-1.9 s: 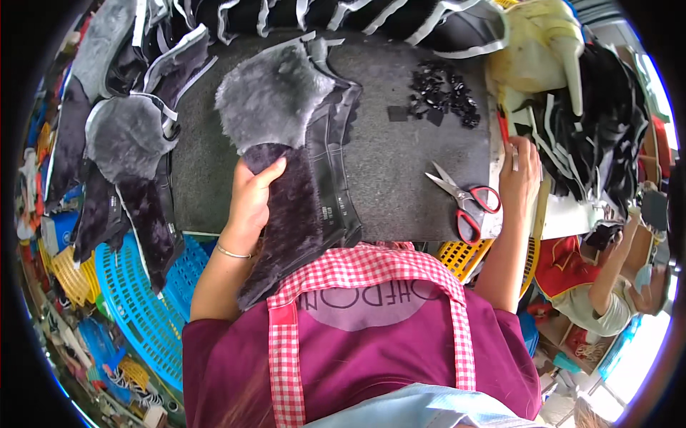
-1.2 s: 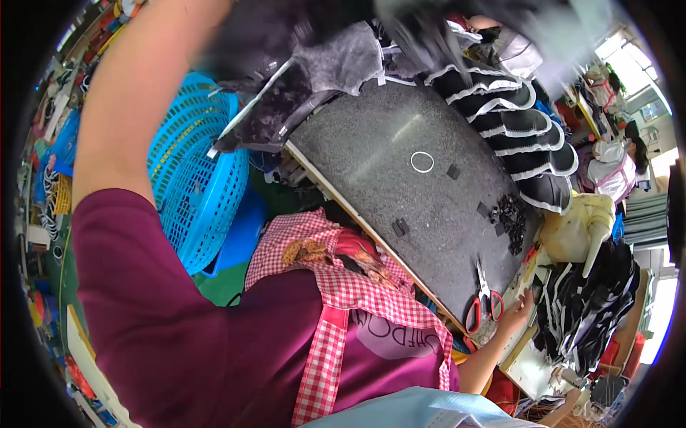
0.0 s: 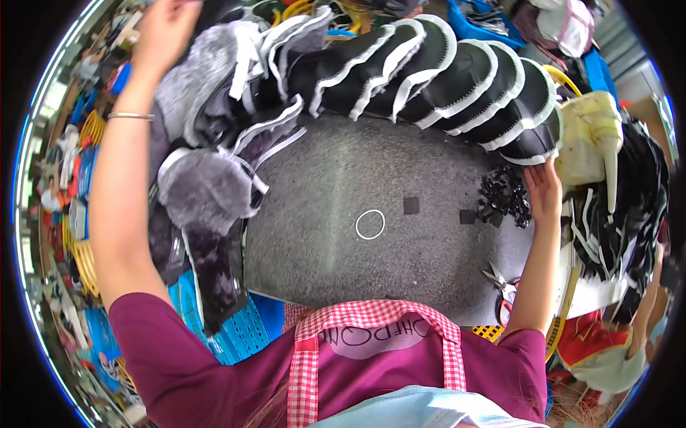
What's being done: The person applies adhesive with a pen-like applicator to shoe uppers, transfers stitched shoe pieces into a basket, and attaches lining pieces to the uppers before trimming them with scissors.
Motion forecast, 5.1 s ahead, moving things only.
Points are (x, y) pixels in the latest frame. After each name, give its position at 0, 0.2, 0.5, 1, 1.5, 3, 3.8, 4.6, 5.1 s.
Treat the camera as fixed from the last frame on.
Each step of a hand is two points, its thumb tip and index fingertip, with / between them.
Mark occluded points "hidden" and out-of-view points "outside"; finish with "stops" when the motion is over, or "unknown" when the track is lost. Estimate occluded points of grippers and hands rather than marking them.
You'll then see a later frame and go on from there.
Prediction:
fur-lined black boot upper: (198, 26) (206, 13) stops
nested stack of black boot uppers with white edging: (439, 80) (433, 77) (435, 78) (426, 74) (421, 66) (567, 45) (216, 320) (211, 353) (211, 353)
white rubber band: (370, 224) (370, 224) (370, 224) (370, 224) (370, 224) (370, 224) (370, 224) (370, 224) (333, 303)
left hand: (185, 12)/outside (293, 86)/(296, 53) (296, 67)/(252, 32) (276, 65)/(269, 46) (292, 54)/(290, 50) (358, 8)/outside (241, 368)/(240, 367) (270, 329)/(269, 314) (209, 331)/(193, 310)
right hand: (549, 154)/(538, 146) (534, 110)/(526, 97) (521, 122)/(526, 103) (501, 103)/(490, 93) (458, 112)/(467, 89) (609, 147)/(615, 131) (201, 274)/(182, 261) (435, 294)/(434, 245) (359, 321)/(338, 302)

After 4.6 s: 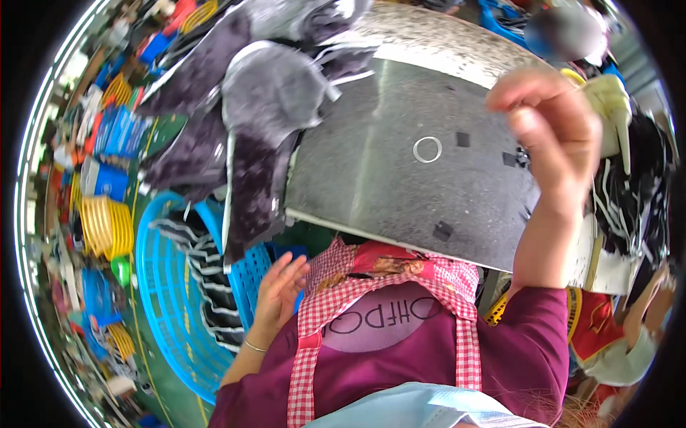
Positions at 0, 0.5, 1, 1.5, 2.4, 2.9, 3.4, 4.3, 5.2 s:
fur-lined black boot upper: (266, 128) (266, 128) (266, 128) (269, 124) (405, 199) (423, 206) (420, 202) (413, 215) (424, 224)
white rubber band: (427, 149) (366, 228) (490, 83) stops
left hand: (282, 266)/(284, 253) (214, 250)/(203, 227) (217, 229)/(211, 214) (207, 236)/(218, 231) (261, 182)/(289, 178) (393, 154)/(391, 151) (393, 154)/(388, 156) (401, 172)/(393, 171) (429, 184)/(426, 173)
right hand: (506, 127)/(498, 90) (387, 262)/(370, 233) (504, 183)/(500, 169) (452, 219)/(451, 202) (464, 225)/(458, 210) (461, 236)/(455, 220) (459, 206)/(467, 187) (411, 195)/(421, 148) (421, 207)/(410, 143)

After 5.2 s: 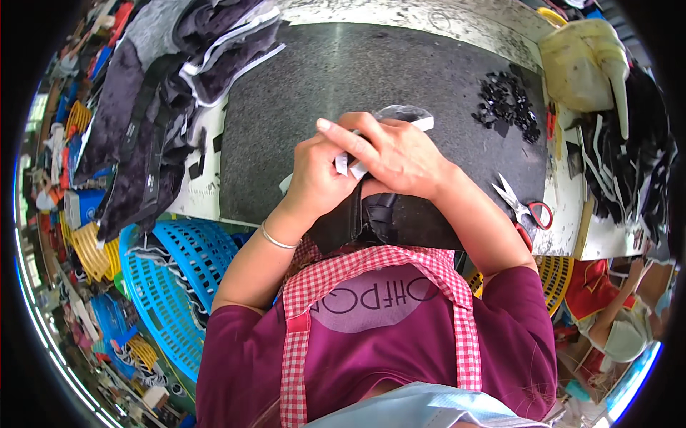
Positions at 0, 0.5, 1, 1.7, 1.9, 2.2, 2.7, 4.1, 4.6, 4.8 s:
fur-lined black boot upper: (375, 198) (367, 178) (363, 187) (364, 196) (366, 194) (374, 190) (366, 190) stops
small black zipper slider: hidden (480, 117) (388, 173) (367, 149) (363, 147) (365, 149) (365, 144) (365, 151) stops
left hand: (367, 157)/(361, 144) (349, 146)/(346, 149) (353, 148)/(349, 148) (367, 168)/(357, 130) (365, 165)/(365, 135) (364, 157)/(371, 142) (353, 147)/(357, 142) (355, 159)/(355, 144) stops
right hand: (365, 181)/(323, 121) (480, 131)/(484, 112) (402, 164)/(399, 155) (375, 150)/(372, 140) (390, 159)/(387, 135) (409, 154)/(409, 135) (383, 156)/(387, 147) (374, 158)/(377, 156) stops

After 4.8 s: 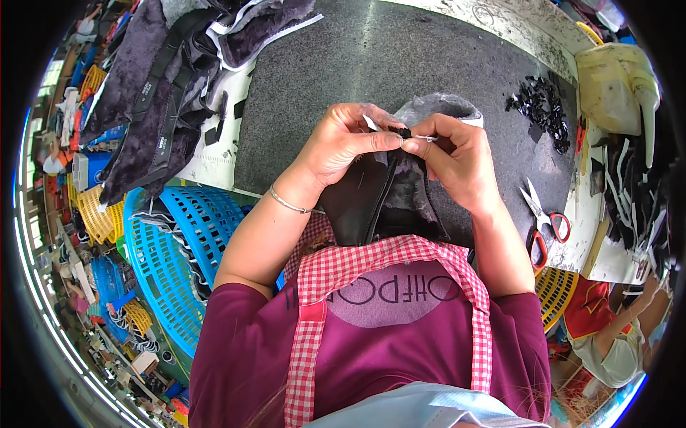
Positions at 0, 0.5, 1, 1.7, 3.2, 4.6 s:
fur-lined black boot upper: (394, 180) (389, 177) (361, 147) (372, 191) (392, 216) (410, 233)
red-handled scissors: (542, 218) (542, 218) (542, 218) (542, 218) (541, 225) (499, 217)
small black zipper slider: (403, 137) hidden hidden (405, 118) hidden hidden
left hand: (393, 142)/(395, 128) (400, 111)/(406, 108) (401, 42)/(378, 11) (376, 137)/(385, 114) (395, 185)/(377, 176) (435, 215)/(435, 200)
right hand: (408, 144)/(411, 142) (414, 131)/(418, 111) (401, 165)/(409, 166) (432, 113)/(428, 100) (545, 248)/(554, 227) (490, 245)/(520, 212)

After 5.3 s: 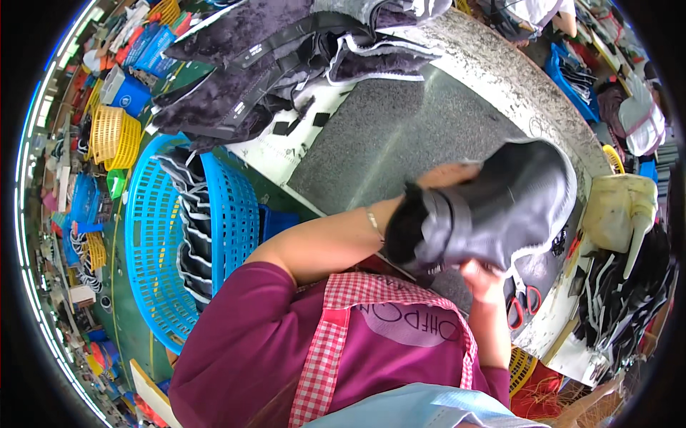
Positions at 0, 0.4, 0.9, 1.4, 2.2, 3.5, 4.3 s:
fur-lined black boot upper: (488, 209) (489, 43) (508, 38) (508, 38) hidden hidden hidden
fur-lined black boot upper: (273, 27) (273, 27) (319, 12) (419, 232) (433, 235) (438, 249) (441, 236)
left hand: (463, 163)/(477, 165) (243, 53)/(207, 69) (229, 31)/(195, 21) (336, 228)/(350, 195) (438, 195)/(451, 172) (462, 230)/(458, 225) (460, 216)/(452, 209)
right hand: (472, 265)/(492, 218) (474, 48)/(485, 51) (431, 1)/outside (479, 268)/(479, 253) (456, 220)/(488, 180) (442, 251)/(475, 230) (533, 208)/(539, 198)

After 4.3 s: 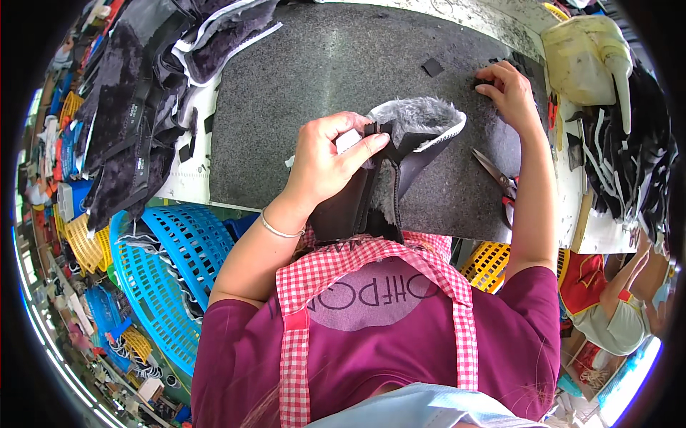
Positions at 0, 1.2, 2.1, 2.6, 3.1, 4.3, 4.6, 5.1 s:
fur-lined black boot upper: (377, 171) (370, 182) (372, 176) (370, 174) (371, 177) (361, 51) (333, 124) (338, 172)
small black zipper slider: (479, 82) (386, 133) (375, 127) (379, 129) (379, 133) (401, 70) (324, 83) (363, 107)
left hand: (381, 140)/(370, 137) (386, 150)/(371, 105) (363, 132)/(365, 113) (369, 132)/(375, 118) (370, 140)/(371, 124) (356, 117)/(338, 79) (304, 115)/(300, 84) (323, 125)/(328, 96)
right hand: (481, 88)/(483, 75) (393, 132)/(390, 122) (389, 146)/(398, 148) (387, 142)/(397, 146) (385, 139)/(393, 143) (407, 63)/(396, 93) (380, 73)/(364, 53) (392, 100)/(391, 93)

